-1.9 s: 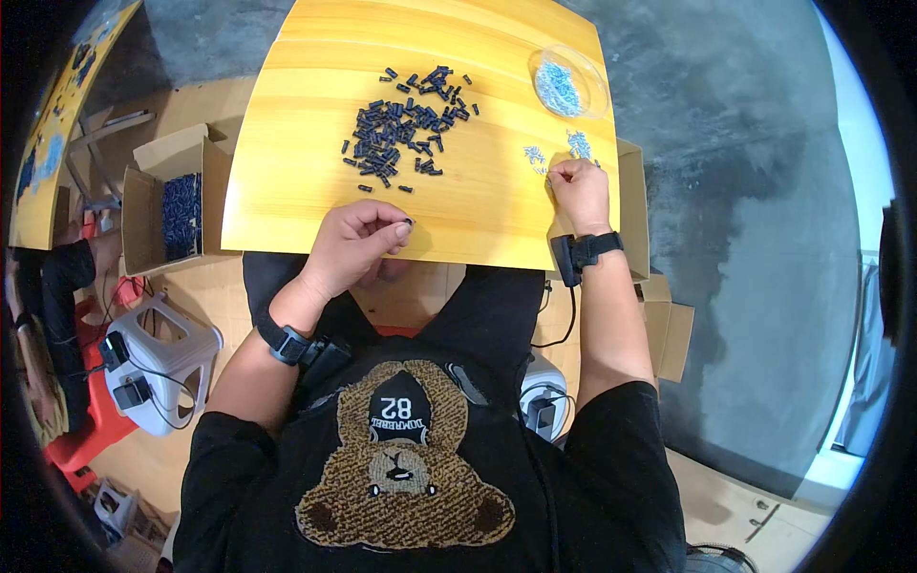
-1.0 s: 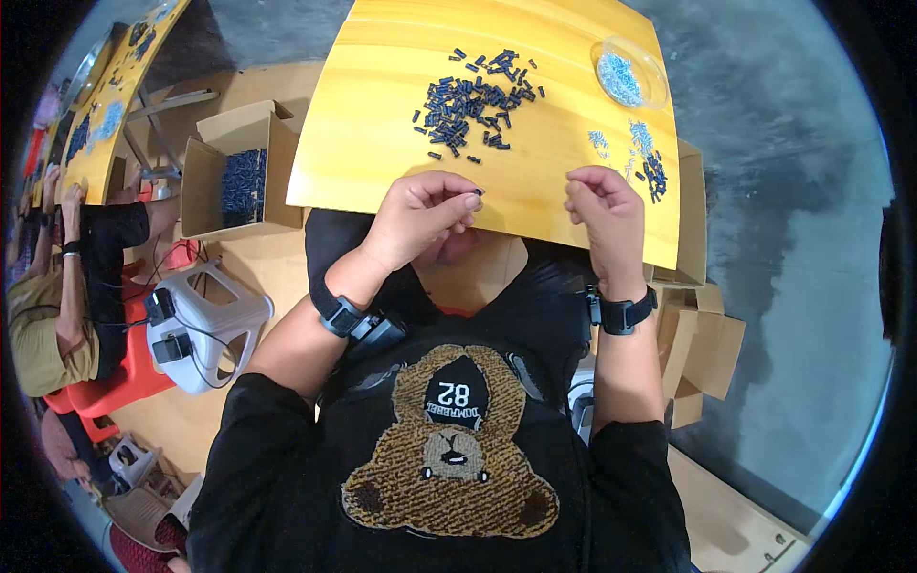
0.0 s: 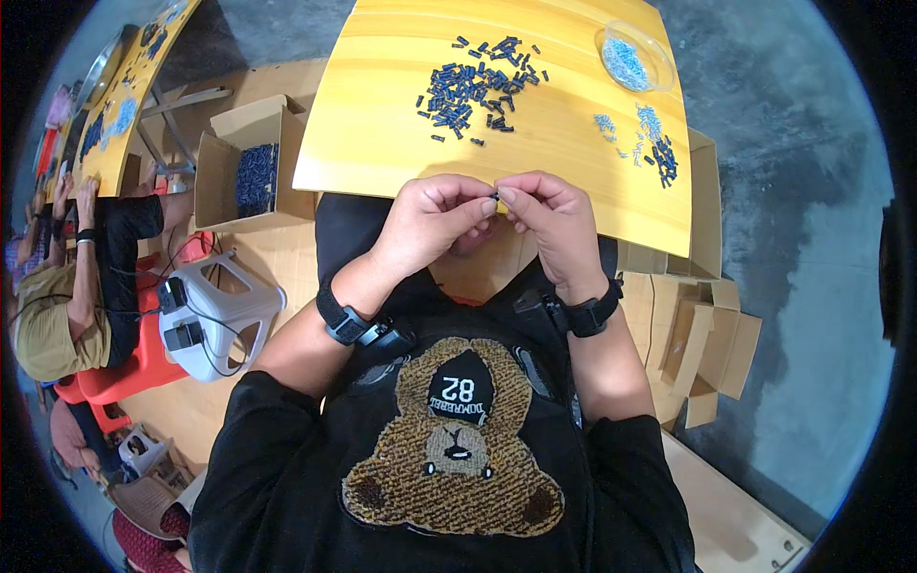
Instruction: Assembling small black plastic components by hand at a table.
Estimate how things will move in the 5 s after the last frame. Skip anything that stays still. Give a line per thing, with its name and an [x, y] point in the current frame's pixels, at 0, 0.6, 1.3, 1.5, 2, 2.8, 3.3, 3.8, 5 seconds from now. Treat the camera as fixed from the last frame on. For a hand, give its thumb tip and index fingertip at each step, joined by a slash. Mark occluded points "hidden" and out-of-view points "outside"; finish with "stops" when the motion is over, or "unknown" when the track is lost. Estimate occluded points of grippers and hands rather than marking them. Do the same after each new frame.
small black plastic component: [494, 196] [492, 198] hidden hidden hidden [419, 89] [428, 92] [430, 92] hidden
left hand: [492, 204]/[498, 201] [484, 205]/[490, 204] [488, 201]/[494, 207] [484, 203]/[492, 206] [474, 207]/[485, 208] [419, 99]/[425, 94] [425, 101]/[425, 93] [425, 99]/[426, 92] [443, 93]/[436, 90]
right hand: [506, 190]/[501, 186] [504, 208]/[500, 191] [497, 217]/[498, 187] [493, 218]/[492, 192] [486, 223]/[486, 202] [522, 132]/[525, 129] [521, 150]/[522, 145] [525, 153]/[525, 149] [332, 221]/[362, 212]

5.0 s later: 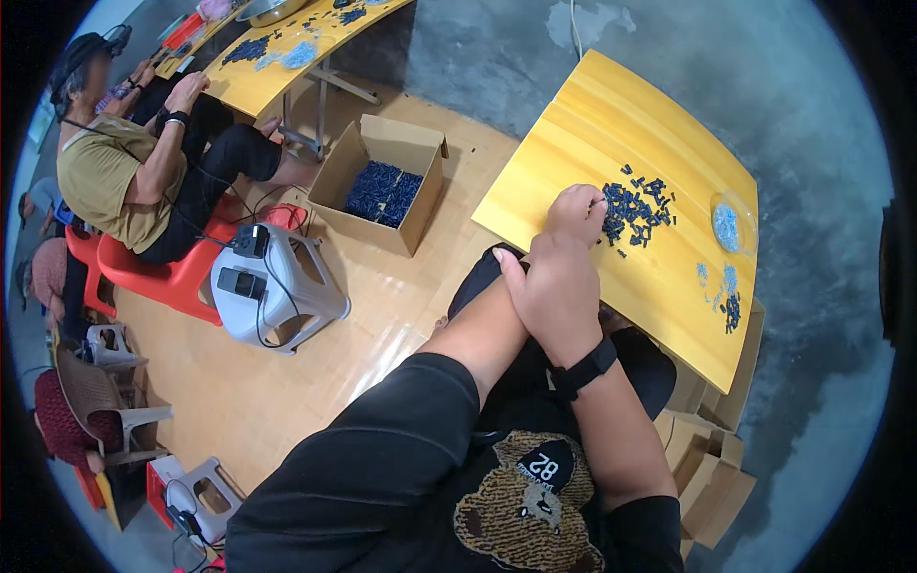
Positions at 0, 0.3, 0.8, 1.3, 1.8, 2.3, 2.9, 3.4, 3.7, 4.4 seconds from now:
right hand: [510, 261]/[539, 265] [507, 267]/[533, 269] [504, 290]/[525, 294] [503, 293]/[521, 293] [501, 272]/[520, 278] [504, 255]/[527, 262] [494, 277]/[508, 266] [495, 277]/[503, 271] [603, 287]/[618, 275] [621, 275]/[623, 276]

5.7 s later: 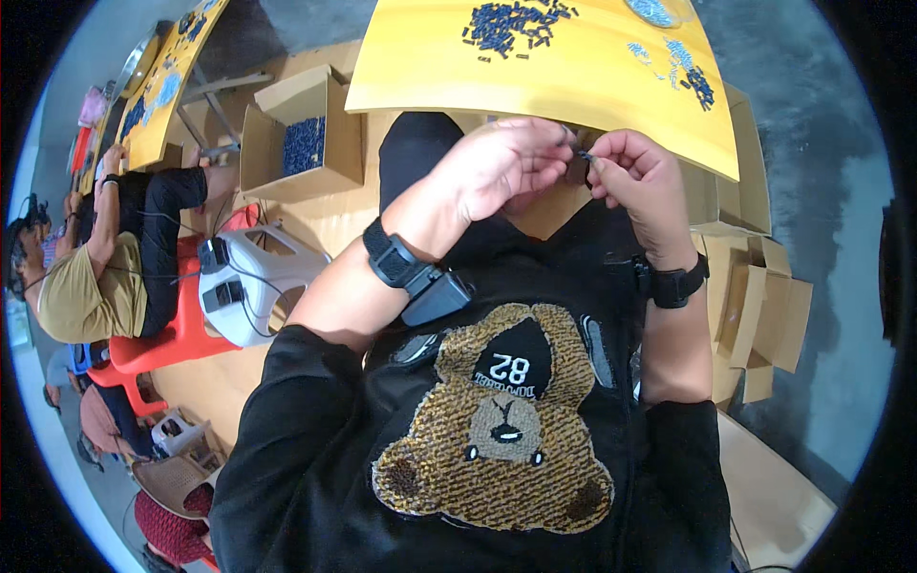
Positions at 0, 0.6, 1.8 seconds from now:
small black plastic component: [582, 155] [565, 183] [577, 57]
left hand: [552, 130]/[564, 137] [553, 176]/[557, 184] [542, 69]/[555, 69]
right hand: [595, 165]/[592, 158] [573, 183]/[571, 179] [591, 62]/[586, 58]

